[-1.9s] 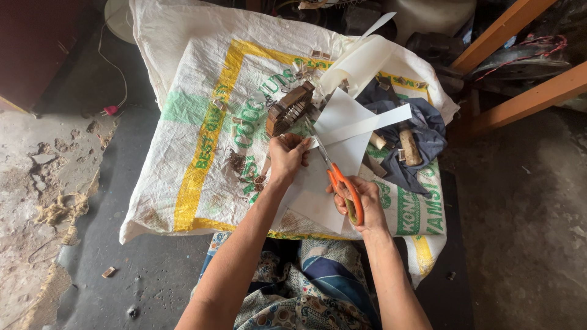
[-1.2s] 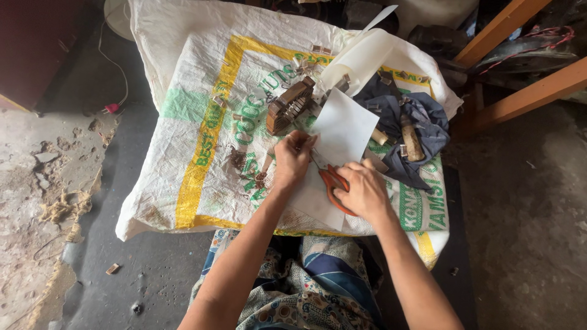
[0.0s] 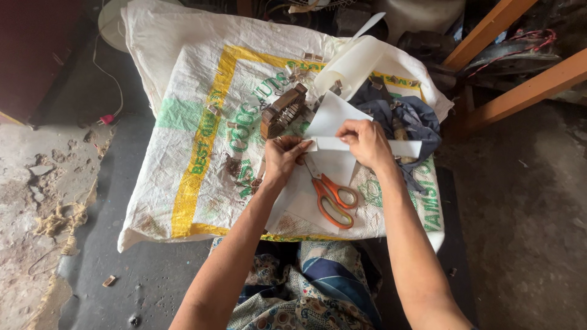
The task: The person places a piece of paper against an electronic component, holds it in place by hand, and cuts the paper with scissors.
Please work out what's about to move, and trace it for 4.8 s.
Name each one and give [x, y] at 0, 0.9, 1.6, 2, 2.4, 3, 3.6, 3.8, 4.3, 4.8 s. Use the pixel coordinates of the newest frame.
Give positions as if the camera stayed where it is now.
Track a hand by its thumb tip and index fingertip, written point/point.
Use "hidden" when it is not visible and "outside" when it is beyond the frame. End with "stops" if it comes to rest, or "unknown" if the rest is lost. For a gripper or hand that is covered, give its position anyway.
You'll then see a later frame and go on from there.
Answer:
orange-handled scissors: [325, 188] [325, 188] [325, 188] [325, 188] [325, 188] [325, 188] [324, 184] [332, 184] [353, 194] [332, 175]
long white paper strip: [369, 147] [363, 129] [359, 126] [361, 130] [362, 128] [358, 122] [351, 118] [353, 113] [346, 109] [350, 115]
right hand: [347, 137]/[340, 134] [335, 133]/[328, 129] [331, 138]/[333, 143] [316, 139]/[317, 141] [317, 140]/[317, 139] [313, 142]/[315, 141] [339, 202]/[337, 173] [342, 204]/[343, 178] [360, 209]/[356, 201] [342, 182]/[334, 181]

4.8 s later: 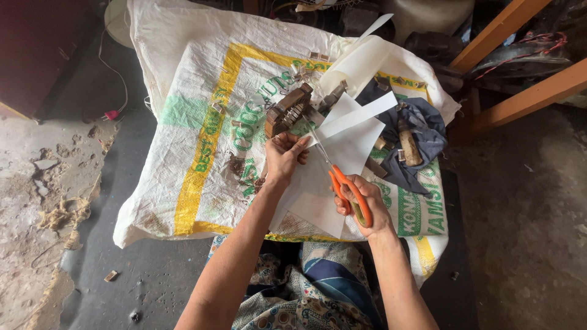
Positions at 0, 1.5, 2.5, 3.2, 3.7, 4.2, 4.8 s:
long white paper strip: [355, 117] [356, 121] [356, 124] [355, 131] [351, 136] [352, 138] [355, 133]

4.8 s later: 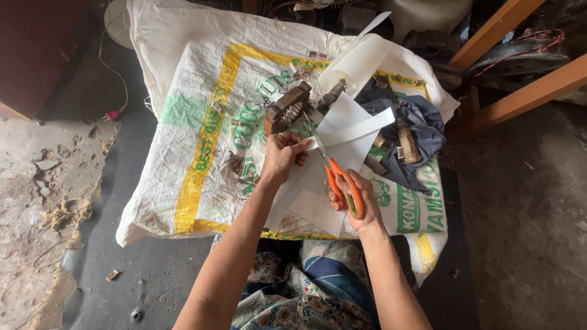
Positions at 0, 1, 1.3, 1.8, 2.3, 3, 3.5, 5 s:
orange-handled scissors: [334, 171] [332, 167] [331, 167] [331, 169] [331, 172] [319, 183] stops
long white paper strip: [353, 131] [355, 131] [354, 133] [356, 134] [358, 141] [354, 147] [350, 151] [358, 138]
right hand: [341, 175]/[332, 175] [341, 169]/[329, 171] [340, 172]/[330, 171] [337, 175]/[330, 173] [327, 179]/[326, 174] [336, 163]/[346, 154] [332, 164]/[335, 157] [324, 138]/[320, 129]

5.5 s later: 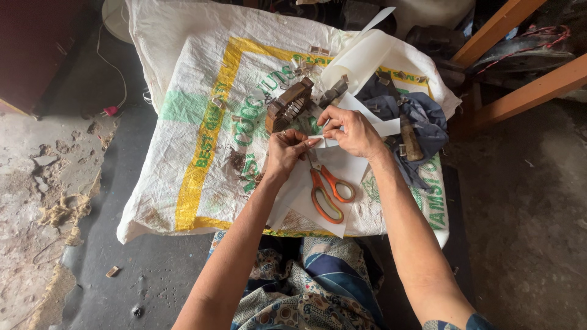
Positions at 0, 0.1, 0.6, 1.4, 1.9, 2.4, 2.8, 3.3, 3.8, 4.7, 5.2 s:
long white paper strip: [362, 133] [364, 133] [361, 132] [355, 137] [354, 141] [355, 134] [353, 137] [351, 140] [359, 138] [347, 121] [356, 124]
right hand: [327, 133]/[322, 124] [327, 133]/[322, 123] [325, 132]/[321, 121] [318, 149]/[318, 130] [318, 150]/[314, 128] [316, 148]/[313, 133] [316, 148]/[311, 131] [314, 147]/[312, 131] [322, 146]/[314, 132] [314, 143]/[318, 133] [320, 133]/[319, 133]

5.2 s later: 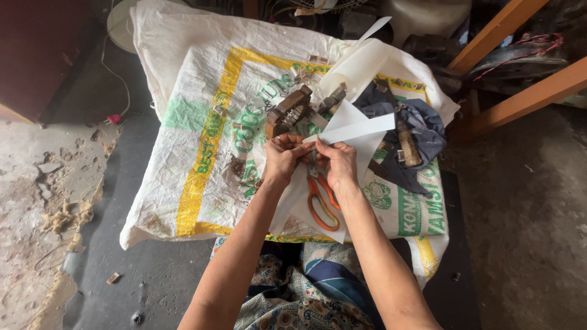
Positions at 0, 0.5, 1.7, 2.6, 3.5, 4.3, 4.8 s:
orange-handled scissors: [317, 189] [317, 189] [317, 189] [331, 184] [351, 193] [340, 178] [337, 177]
long white paper strip: [354, 130] [355, 129] [348, 124] [346, 124] [339, 113] [351, 125] [352, 125]
right hand: [319, 140]/[318, 140] [321, 140]/[320, 142] [317, 162]/[329, 158] [343, 199]/[348, 171] [356, 202]/[352, 195] [350, 181]/[335, 177] [348, 176]/[331, 173]

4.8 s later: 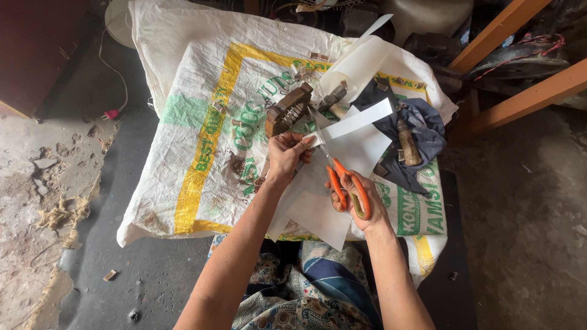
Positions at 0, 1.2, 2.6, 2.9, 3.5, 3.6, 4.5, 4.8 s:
orange-handled scissors: [338, 173] [338, 172] [337, 173] [335, 172] [332, 176] [324, 177] [319, 182] [319, 182]
long white paper strip: [353, 122] [353, 127] [350, 130] [350, 132] [355, 147] [355, 147] [350, 151] [349, 153]
right hand: [349, 173]/[331, 170] [347, 173]/[331, 174] [338, 177]/[333, 178] [338, 178]/[333, 177] [322, 180]/[330, 181] [319, 188]/[335, 182] [338, 166]/[343, 156] [334, 171]/[340, 163]

